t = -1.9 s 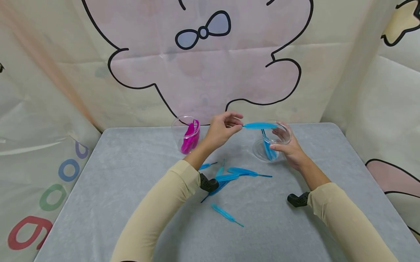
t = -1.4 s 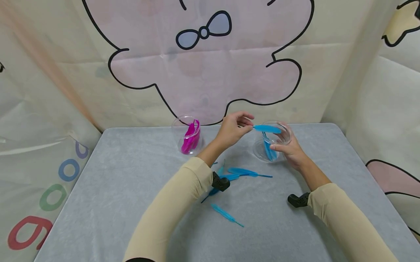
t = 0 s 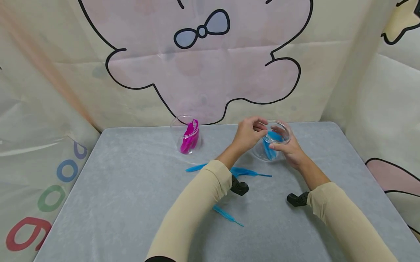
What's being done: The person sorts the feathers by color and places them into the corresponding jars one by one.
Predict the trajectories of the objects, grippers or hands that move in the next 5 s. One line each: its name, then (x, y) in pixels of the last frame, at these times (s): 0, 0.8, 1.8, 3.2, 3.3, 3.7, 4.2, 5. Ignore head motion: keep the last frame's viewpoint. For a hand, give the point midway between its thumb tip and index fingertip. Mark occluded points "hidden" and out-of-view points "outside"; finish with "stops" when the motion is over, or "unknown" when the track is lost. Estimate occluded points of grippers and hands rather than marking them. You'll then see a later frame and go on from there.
blue feather: (198, 168) (198, 168) (198, 168) (209, 164) (210, 163) (215, 157) (225, 153) (244, 142)
left hand: (271, 127) (245, 135) (214, 157) (214, 159) (215, 159) (219, 154) (230, 148) (249, 138)

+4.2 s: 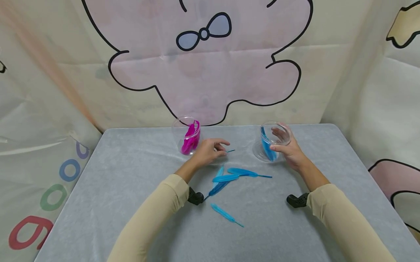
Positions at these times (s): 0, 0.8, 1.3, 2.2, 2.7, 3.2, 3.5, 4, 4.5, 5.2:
blue feather: (227, 152) (247, 141) (259, 130) (264, 126) (268, 126) (267, 138) (268, 141) (264, 147) stops
left hand: (231, 150) (251, 139) (262, 128) (271, 111) (269, 111) (269, 124) (270, 128) (270, 128) (252, 137) (226, 157)

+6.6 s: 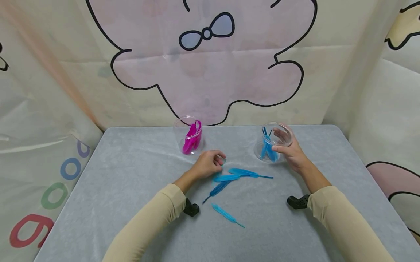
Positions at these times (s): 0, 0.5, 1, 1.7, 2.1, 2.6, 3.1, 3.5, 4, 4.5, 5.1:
pale blue feather: (222, 166) (222, 166) (221, 168) (221, 167) (226, 161) (233, 154) (247, 143) (255, 133) (266, 125) (270, 126) (269, 134)
left hand: (227, 164) (227, 162) (227, 160) (230, 154) (234, 147) (241, 140) (249, 128) (254, 116) (263, 107) (268, 111) (270, 120)

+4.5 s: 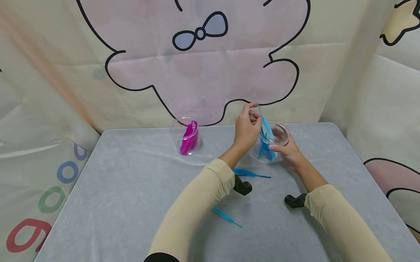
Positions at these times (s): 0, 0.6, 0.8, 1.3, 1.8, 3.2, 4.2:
pale blue feather: (266, 125) (265, 133) (264, 137) (261, 148) (261, 148) hidden hidden
left hand: (264, 110) (265, 119) (266, 122) (267, 125) (266, 128) (244, 168) (243, 165)

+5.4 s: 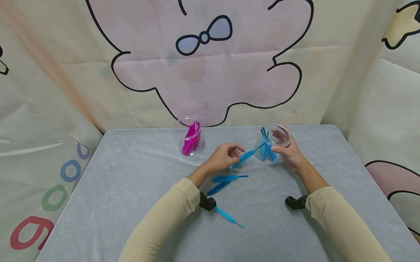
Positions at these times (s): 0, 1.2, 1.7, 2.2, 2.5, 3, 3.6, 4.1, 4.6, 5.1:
long blue feather: (247, 156) (262, 124) (267, 117) (270, 125) (272, 127) (272, 144) stops
left hand: (245, 156) (263, 128) (268, 121) (271, 124) (272, 127) (271, 129) (259, 141) (244, 165) (243, 175) (241, 176)

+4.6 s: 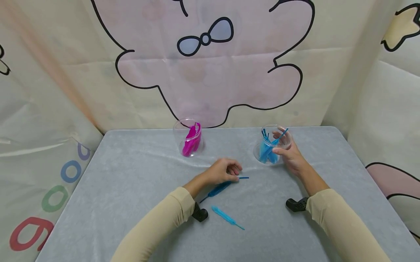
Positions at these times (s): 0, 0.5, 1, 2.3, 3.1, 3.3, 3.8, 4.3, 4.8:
blue feather: (232, 178) (232, 175) (235, 166) (257, 138) (267, 123) (272, 117) (276, 118) (272, 123) (270, 126)
left hand: (244, 176) (242, 177) (243, 174) (257, 149) (272, 126) (277, 120) (283, 116) (278, 122) (275, 126)

